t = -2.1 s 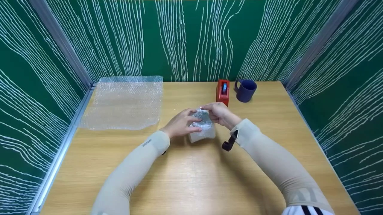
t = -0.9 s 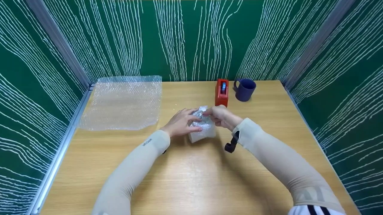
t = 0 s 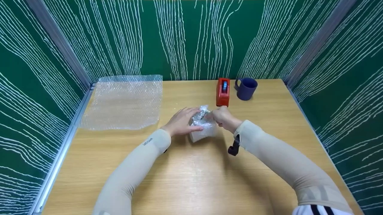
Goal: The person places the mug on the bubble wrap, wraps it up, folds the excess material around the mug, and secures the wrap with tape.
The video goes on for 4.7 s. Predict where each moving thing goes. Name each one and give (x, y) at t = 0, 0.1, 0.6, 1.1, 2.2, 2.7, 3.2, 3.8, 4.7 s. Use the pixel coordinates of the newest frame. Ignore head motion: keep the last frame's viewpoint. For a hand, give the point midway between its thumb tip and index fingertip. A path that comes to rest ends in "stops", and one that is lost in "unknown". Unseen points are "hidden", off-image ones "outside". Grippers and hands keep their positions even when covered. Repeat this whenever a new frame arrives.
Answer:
right hand: (216, 115) (216, 114) (214, 113) (214, 111) (214, 109) (213, 108) (214, 112) (219, 112) (219, 114)

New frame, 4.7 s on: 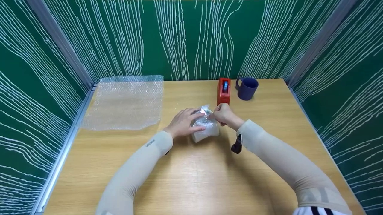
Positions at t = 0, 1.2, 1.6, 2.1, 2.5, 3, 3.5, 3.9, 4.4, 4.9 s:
bubble-wrapped pale mug: (205, 124) (205, 124) (203, 123) (202, 123) (202, 121) (201, 111) (200, 103) (200, 99) stops
left hand: (213, 120) (211, 116) (205, 118) (202, 120) (202, 119) (202, 110) (202, 102) (201, 99) (199, 101) (200, 103)
right hand: (219, 114) (222, 113) (220, 117) (220, 122) (218, 121) (216, 111) (216, 102) (216, 99) (218, 100) (219, 100)

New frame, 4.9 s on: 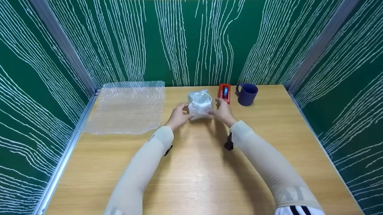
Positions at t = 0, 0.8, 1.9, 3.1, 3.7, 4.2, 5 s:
clear bubble wrap sheet: (128, 108) (128, 108) (128, 108) (128, 108) (130, 108) (130, 108) (137, 114)
left hand: (200, 108) (203, 101) (178, 107) (133, 112) (112, 117) (104, 120) (102, 130)
right hand: (220, 105) (216, 101) (207, 108) (180, 120) (167, 122) (165, 127) (178, 129)

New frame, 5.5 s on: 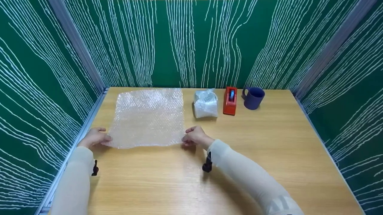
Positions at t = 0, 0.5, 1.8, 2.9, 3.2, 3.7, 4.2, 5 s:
clear bubble wrap sheet: (149, 118) (151, 123) (160, 132) (169, 153) (180, 157) (199, 155) (205, 154) (204, 153)
left hand: (116, 133) (122, 141) (131, 141) (140, 148) (152, 149) (170, 147) (178, 136) (189, 153)
right hand: (191, 136) (195, 140) (206, 143) (213, 144) (225, 150) (244, 153) (249, 143) (235, 152)

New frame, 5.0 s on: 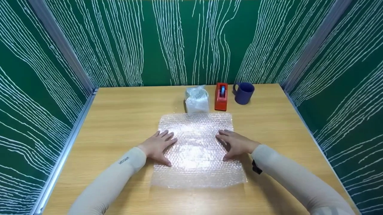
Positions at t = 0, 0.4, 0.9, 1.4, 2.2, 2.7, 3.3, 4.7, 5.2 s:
dark blue mug: (244, 94) (244, 94) (244, 94) (244, 94) (244, 92) (244, 93) (244, 96) (243, 103) (240, 103)
left hand: (182, 151) (182, 147) (181, 144) (170, 125) (168, 129) stops

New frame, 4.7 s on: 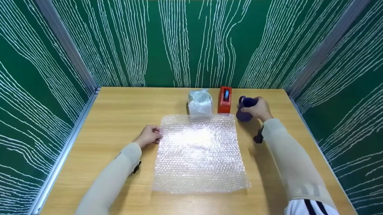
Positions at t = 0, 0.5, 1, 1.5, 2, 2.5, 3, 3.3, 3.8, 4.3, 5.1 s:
dark blue mug: (247, 109) (244, 108) (239, 109) (227, 117) (213, 128) (203, 137) (202, 141) stops
left hand: (170, 134) (170, 134) (170, 135) (170, 135) (170, 135) (170, 135) (169, 135) (169, 135) (170, 134) (171, 130) (175, 122)
right hand: (256, 103) (253, 103) (247, 104) (234, 111) (219, 122) (210, 133) (209, 137) (208, 138) (212, 139) stops

